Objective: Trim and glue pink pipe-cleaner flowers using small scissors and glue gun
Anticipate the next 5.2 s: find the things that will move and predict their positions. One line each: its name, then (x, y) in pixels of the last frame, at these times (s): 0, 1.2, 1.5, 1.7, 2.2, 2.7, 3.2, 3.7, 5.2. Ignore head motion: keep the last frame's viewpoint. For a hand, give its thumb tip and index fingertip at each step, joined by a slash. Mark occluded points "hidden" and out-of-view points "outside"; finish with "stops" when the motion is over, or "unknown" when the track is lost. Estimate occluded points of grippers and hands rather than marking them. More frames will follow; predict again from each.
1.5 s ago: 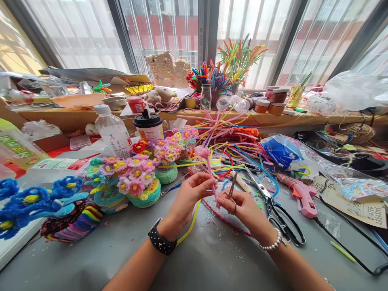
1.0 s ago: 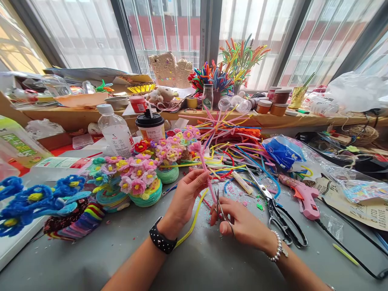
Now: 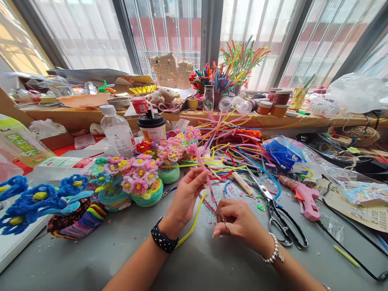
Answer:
small silver scissors: (221, 215) (224, 204) (224, 206) (220, 214) stops
right hand: (211, 231)/(226, 233) (218, 215)/(228, 229) (226, 226)/(222, 224) (221, 240)/(219, 231) (221, 243)/(216, 236) (214, 240)/(223, 237) (211, 228)/(230, 236) (217, 232)/(224, 235) (219, 233)/(221, 235)

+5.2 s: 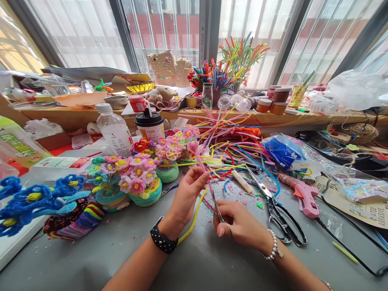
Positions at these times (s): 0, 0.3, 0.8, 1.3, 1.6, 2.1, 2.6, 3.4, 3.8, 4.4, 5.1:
small silver scissors: (219, 213) (219, 213) (221, 211) (223, 205) (230, 188) (231, 198) (232, 200) (218, 214) (219, 212) stops
right hand: (218, 232)/(220, 234) (214, 230)/(224, 232) (211, 228)/(231, 230) (217, 221)/(231, 233) (243, 178)/(228, 217) (234, 184)/(240, 218) (233, 188)/(232, 222) (212, 235)/(216, 232) (207, 227)/(228, 230) (209, 222)/(229, 229) (211, 231)/(220, 228)

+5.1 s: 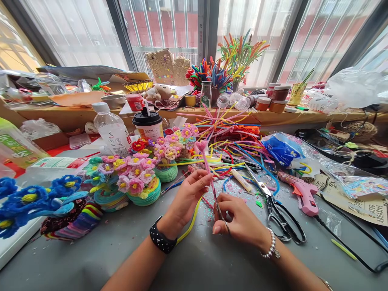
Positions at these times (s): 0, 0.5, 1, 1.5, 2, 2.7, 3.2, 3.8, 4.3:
left hand: (212, 177)/(210, 178) (212, 177)/(209, 179) (214, 178)/(211, 180) (210, 175)/(207, 176) (209, 174)/(204, 174) (214, 178)/(211, 180) (213, 177)/(210, 183) (206, 171)/(208, 171) (204, 171)/(205, 172)
right hand: (210, 231)/(219, 227) (209, 224)/(226, 226) (207, 228)/(225, 225) (208, 223)/(227, 226) (209, 221)/(229, 225) (213, 229)/(221, 225) (207, 220)/(224, 225) (208, 221)/(229, 224) (208, 224)/(229, 226)

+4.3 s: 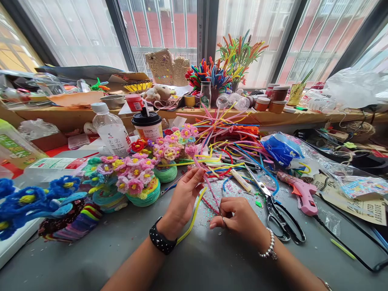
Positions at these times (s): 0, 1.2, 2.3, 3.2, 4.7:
pink pipe-cleaner flower: (199, 167) (204, 167) (208, 169) (203, 167) (201, 170)
small silver scissors: (219, 211) (219, 212) (219, 211) (220, 210) (234, 195)
left hand: (203, 171)/(204, 172) (208, 174)/(207, 176) (213, 177)/(213, 181) (207, 173)/(207, 176) (206, 174)/(207, 181)
right hand: (207, 224)/(229, 226) (210, 226)/(222, 229) (218, 233)/(219, 230) (214, 231)/(231, 228) (238, 178)/(236, 213)

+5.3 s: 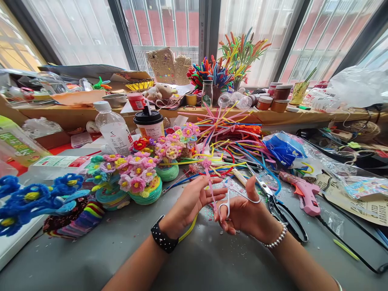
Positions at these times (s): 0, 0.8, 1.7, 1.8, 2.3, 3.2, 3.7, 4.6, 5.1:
pink pipe-cleaner flower: (209, 178) (206, 180) (209, 179) (209, 179) (207, 170) (212, 169) (212, 168) (227, 165) (232, 170)
small silver scissors: (230, 190) (230, 192) (250, 175) (251, 176) (239, 184) (222, 207) (223, 206) (229, 200) (231, 201)
left hand: (213, 177)/(219, 180) (209, 176)/(217, 178) (215, 177)/(218, 180) (214, 177)/(218, 180) (213, 174)/(218, 175) (218, 177)/(218, 179) (215, 176)/(217, 177) (228, 190)/(224, 192) (231, 195)/(227, 199)
right hand: (250, 177)/(223, 223) (254, 179)/(230, 234) (262, 182)/(226, 187) (262, 183)/(226, 187) (228, 192)/(224, 204) (216, 229)/(229, 223) (213, 220)/(230, 220) (220, 210)/(228, 213) (227, 212)/(214, 206)

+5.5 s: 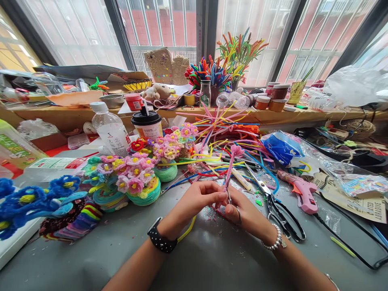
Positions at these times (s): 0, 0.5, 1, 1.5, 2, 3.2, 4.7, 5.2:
pink pipe-cleaner flower: (230, 170) (225, 166) (228, 167) (228, 165) (225, 166) (224, 165) (223, 164) (225, 166)
right hand: (228, 208)/(215, 208) (222, 212)/(221, 214) (231, 212)/(215, 214) (226, 217)/(220, 214) (223, 216)/(220, 214) (221, 216)/(224, 214) (220, 212)/(229, 216) (226, 212)/(220, 211)

